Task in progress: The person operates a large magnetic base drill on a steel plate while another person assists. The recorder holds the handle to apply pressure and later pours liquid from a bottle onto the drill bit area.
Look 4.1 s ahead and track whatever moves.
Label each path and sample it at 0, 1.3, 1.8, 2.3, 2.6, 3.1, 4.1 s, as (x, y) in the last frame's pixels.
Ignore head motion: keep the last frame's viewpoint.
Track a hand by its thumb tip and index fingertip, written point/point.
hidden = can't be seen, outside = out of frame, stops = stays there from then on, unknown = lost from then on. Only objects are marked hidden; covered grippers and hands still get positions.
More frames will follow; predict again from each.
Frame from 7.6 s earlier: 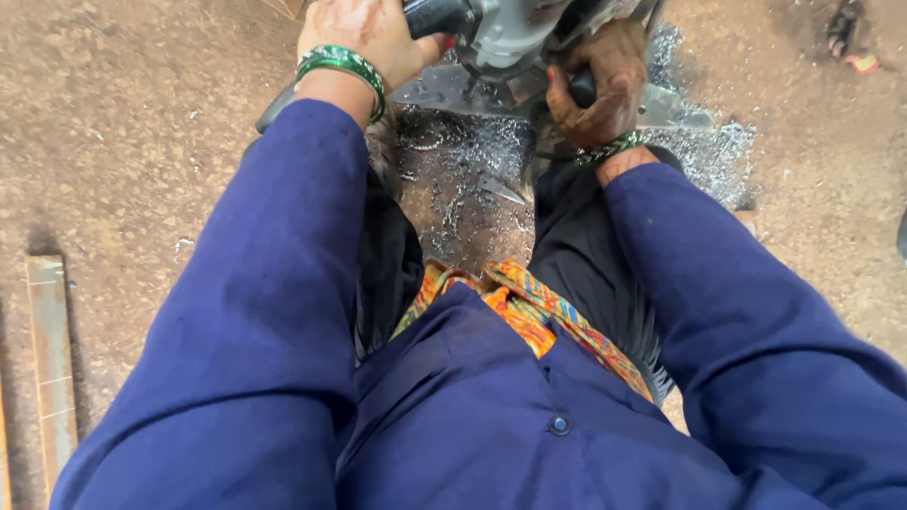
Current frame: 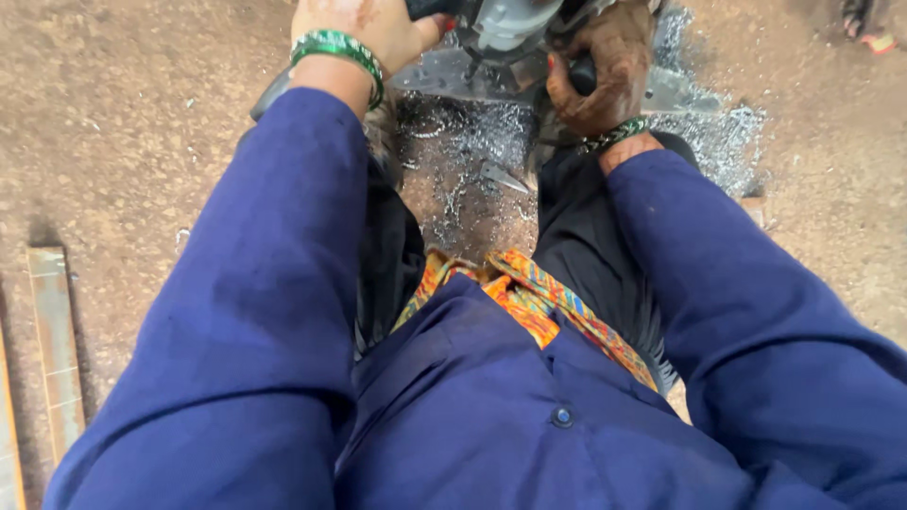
drill feed handle with black knobs: (582, 71) (582, 70) (580, 68) (585, 66) outside (574, 72) (606, 17)
right hand: (556, 51)/(570, 45) (558, 53)/(569, 46) (557, 51)/(567, 47) (548, 49)/(571, 37) outside (534, 61)/(553, 59) (574, 101)/(557, 67)

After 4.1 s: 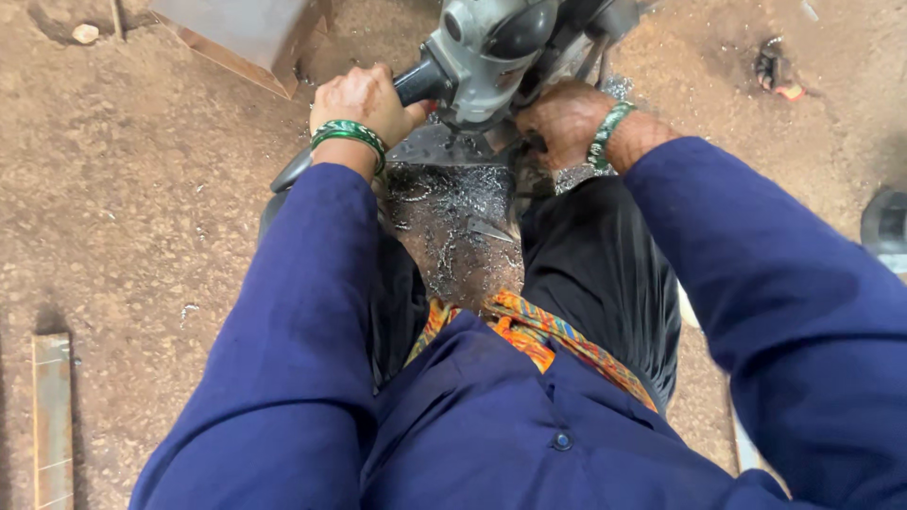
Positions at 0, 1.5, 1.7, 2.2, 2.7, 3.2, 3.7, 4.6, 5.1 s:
drill feed handle with black knobs: (567, 93) (565, 110) stops
left hand: (435, 110)/(386, 93) (435, 110)/(385, 95) (435, 107)/(385, 94) (433, 107)/(386, 93) (433, 108)/(387, 91) (432, 103)/(385, 86) (432, 103)/(393, 78) (434, 105)/(403, 74) (434, 103)/(396, 79)
right hand: (550, 159)/(532, 134) (537, 147)/(538, 125) (537, 148)/(534, 125) (536, 145)/(535, 123) (538, 144)/(537, 121) (535, 146)/(537, 123) (539, 142)/(538, 116) (535, 138)/(542, 120) (536, 140)/(542, 125)

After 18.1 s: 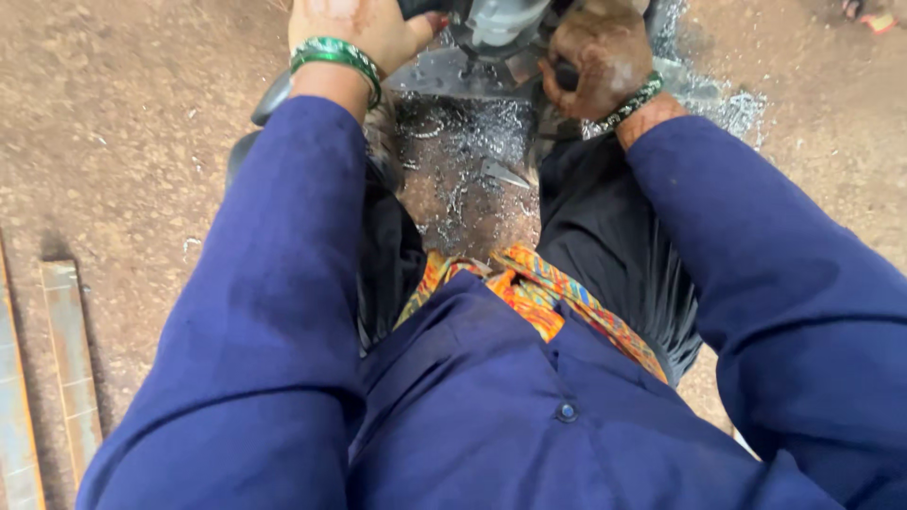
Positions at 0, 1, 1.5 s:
drill feed handle with black knobs: (570, 74) (564, 66) outside

